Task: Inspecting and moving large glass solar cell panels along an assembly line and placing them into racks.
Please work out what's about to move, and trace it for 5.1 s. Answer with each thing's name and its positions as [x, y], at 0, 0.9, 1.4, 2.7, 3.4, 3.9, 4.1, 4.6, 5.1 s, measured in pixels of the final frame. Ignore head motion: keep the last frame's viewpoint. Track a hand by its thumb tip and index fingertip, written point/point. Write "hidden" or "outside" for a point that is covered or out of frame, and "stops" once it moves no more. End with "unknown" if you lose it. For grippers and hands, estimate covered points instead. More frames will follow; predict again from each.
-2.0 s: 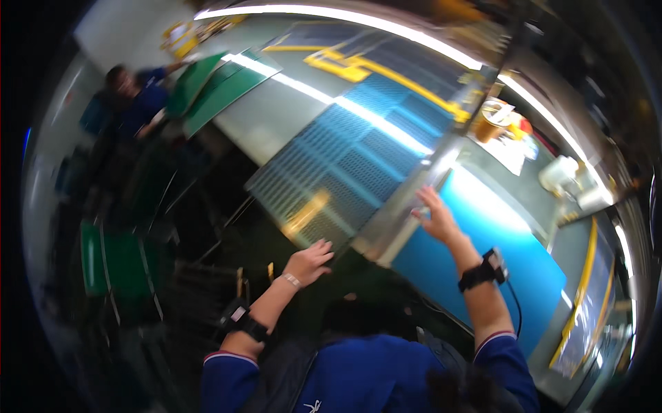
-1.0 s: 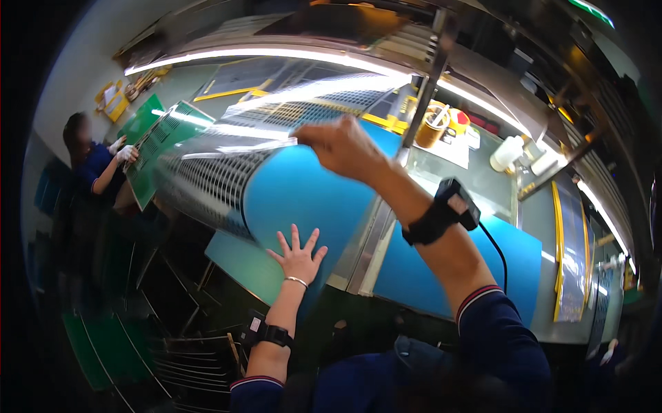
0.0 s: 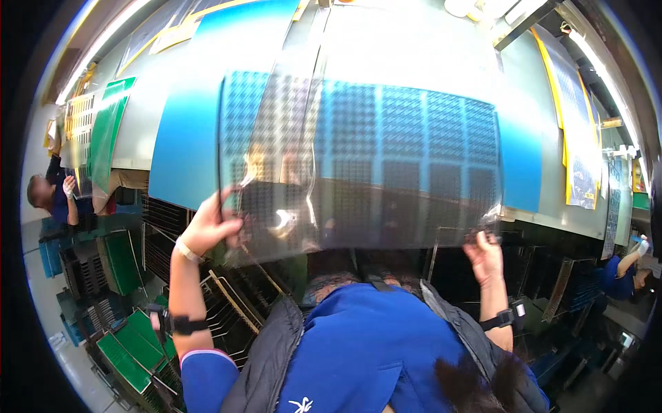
transparent film with black pattern: [362, 165] [424, 132] [445, 143] [447, 128] [442, 129] [446, 140] [443, 140] [435, 134] [449, 127]
left hand: [242, 224]/[239, 187] [302, 171]/[324, 146] [293, 174]/[316, 150] [286, 182]/[307, 159] [354, 125]/[352, 99] [317, 61]/[310, 48] [312, 63]/[305, 50] [320, 68]/[305, 51] [319, 182]/[306, 163]
right hand: [484, 231]/[481, 225] [536, 207]/[542, 201] [565, 209]/[553, 186] [530, 117]/[530, 108] [526, 117]/[535, 109] [522, 207]/[539, 181] [522, 217]/[539, 191] [491, 185]/[491, 160] [522, 189]/[534, 178]

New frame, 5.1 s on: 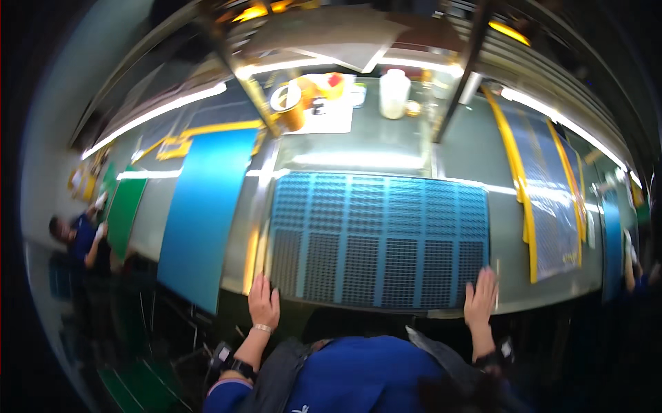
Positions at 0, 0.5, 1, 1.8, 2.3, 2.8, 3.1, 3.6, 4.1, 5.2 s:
large blue panel: [205, 212] [205, 212] [205, 212] [205, 212] [187, 215] [229, 254] [216, 255] [246, 253] outside [485, 368]
large blue panel: [381, 240] [388, 232] [394, 231] [400, 227] stops
transparent film with black pattern: hidden hidden hidden hidden hidden [212, 263] [198, 265] [192, 252] [346, 248] [317, 224]
left hand: [274, 290]/[264, 274] [279, 270]/[273, 278] [288, 288]/[287, 293] [261, 306]/[234, 278] [150, 311]/[149, 306] [175, 309]/[173, 307] [225, 326]/[219, 314] [194, 292]/[198, 292] [238, 261]/[240, 260] [243, 248]/[245, 247]
right hand: [472, 280]/[488, 265] [390, 318]/[389, 289] [400, 308]/[395, 290] [375, 244]/[379, 218] [293, 285]/[297, 265] [239, 291]/[238, 286] [224, 293]/[225, 288] [240, 270]/[240, 262] outside [463, 375]/[477, 375]

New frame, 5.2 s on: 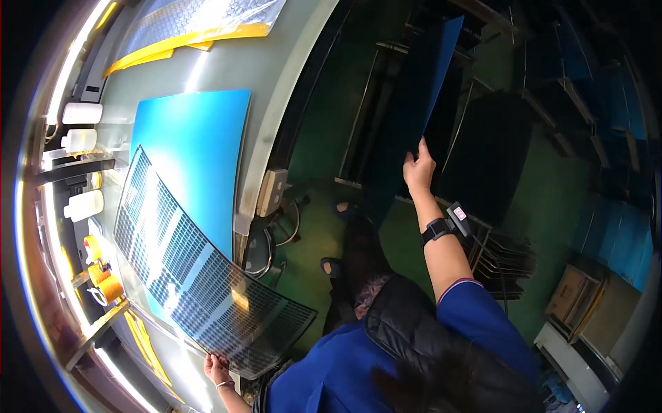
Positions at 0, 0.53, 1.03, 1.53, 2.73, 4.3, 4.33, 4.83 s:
large blue panel: [414, 119] [405, 100] hidden hidden hidden hidden hidden hidden
transparent film with black pattern: [197, 279] [193, 278] [188, 286] [177, 257] [196, 242] [181, 232] stops
left hand: [211, 354]/[211, 351] [212, 347]/[211, 343] [200, 363]/[197, 358] outside [232, 344]/[214, 337] [253, 353]/[231, 340] stops
right hand: [410, 154]/[420, 132] [402, 128]/[410, 109] [386, 118]/[401, 104] [346, 213]/[344, 228] [236, 54]/[233, 46] [161, 94]/[155, 92] stops

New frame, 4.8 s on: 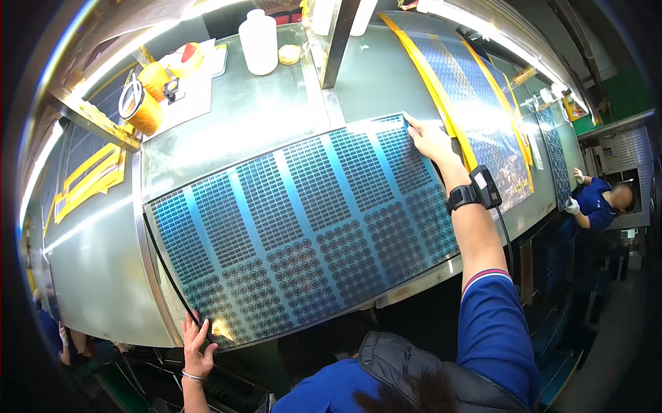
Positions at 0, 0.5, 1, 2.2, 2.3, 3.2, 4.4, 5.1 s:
large blue panel: [308, 229] [308, 229] [308, 229] [308, 229] [308, 229] [274, 258] hidden hidden
transparent film with black pattern: [308, 229] [293, 237] [295, 234] [306, 227] [304, 229] [284, 285] hidden hidden
left hand: [215, 349]/[207, 321] [218, 347]/[205, 323] [177, 220]/[162, 204] [173, 212]/[149, 200] [170, 213]/[148, 208] [123, 327]/[129, 328] [55, 212]/[47, 203] unknown
right hand: [411, 127]/[408, 114] [409, 130]/[414, 113] [407, 131]/[412, 116] [398, 151]/[411, 128] [402, 149]/[414, 130] [434, 269]/[419, 268] [552, 28]/[524, 8] [416, 283]/[421, 269]

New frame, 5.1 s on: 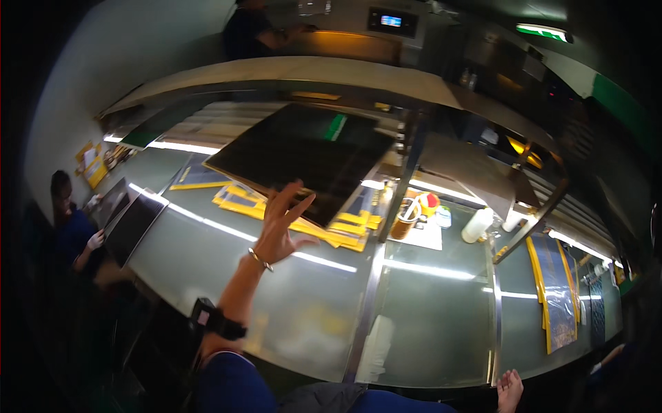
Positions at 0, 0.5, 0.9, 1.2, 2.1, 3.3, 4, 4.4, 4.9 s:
stack of film-covered black panels: [302, 160] [281, 243] [266, 308] [290, 309] hidden hidden [268, 312] [300, 337] [305, 341]
black panel with copper border: hidden hidden hidden hidden hidden hidden [500, 377] [468, 344] [451, 340]
left hand: [306, 236]/[306, 199] [244, 303]/[243, 298] [236, 344]/[224, 348] [316, 329]/[309, 313] [468, 392]/[475, 383] outside [295, 326]/[269, 309] [355, 370]/[336, 350] [316, 401]/[309, 401]
right hand: [514, 372]/[515, 368] [476, 351]/[477, 344] [471, 378]/[472, 369] outside outside unknown

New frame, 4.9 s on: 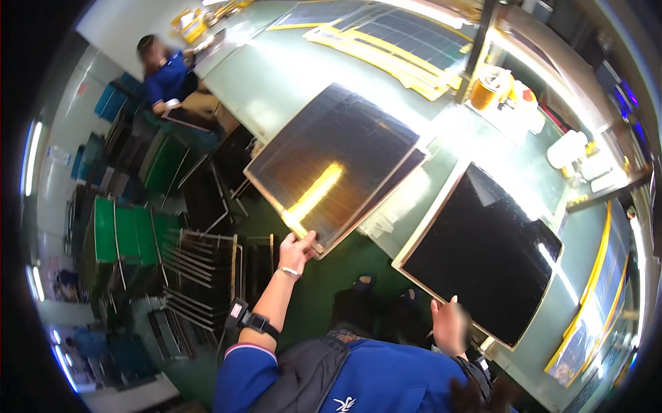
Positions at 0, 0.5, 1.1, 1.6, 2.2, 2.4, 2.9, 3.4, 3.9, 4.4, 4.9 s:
stack of film-covered black panels: [336, 167] [338, 161] [343, 157] [342, 149] stops
black panel with copper border: [481, 253] [483, 252] [481, 250] [462, 281] [466, 291] [470, 292] [597, 322] [509, 214] [475, 237] stops
left hand: [311, 235]/[307, 233] [324, 221]/[321, 221] [308, 217]/[307, 229] [376, 234]/[392, 226] [391, 220]/[409, 219] [393, 218]/[413, 218] [344, 239]/[344, 203] [338, 238]/[343, 224] [341, 230]/[341, 215] [344, 238]/[342, 214] [329, 224]/[334, 212]
right hand: [458, 298]/[449, 298] [464, 298]/[456, 297] [457, 296]/[448, 297] [426, 332]/[417, 330] [432, 327]/[415, 325] [446, 324]/[432, 340] [575, 394]/[573, 390] [518, 310]/[519, 289] [453, 248]/[462, 229] [375, 185]/[371, 172] [369, 199]/[366, 178]

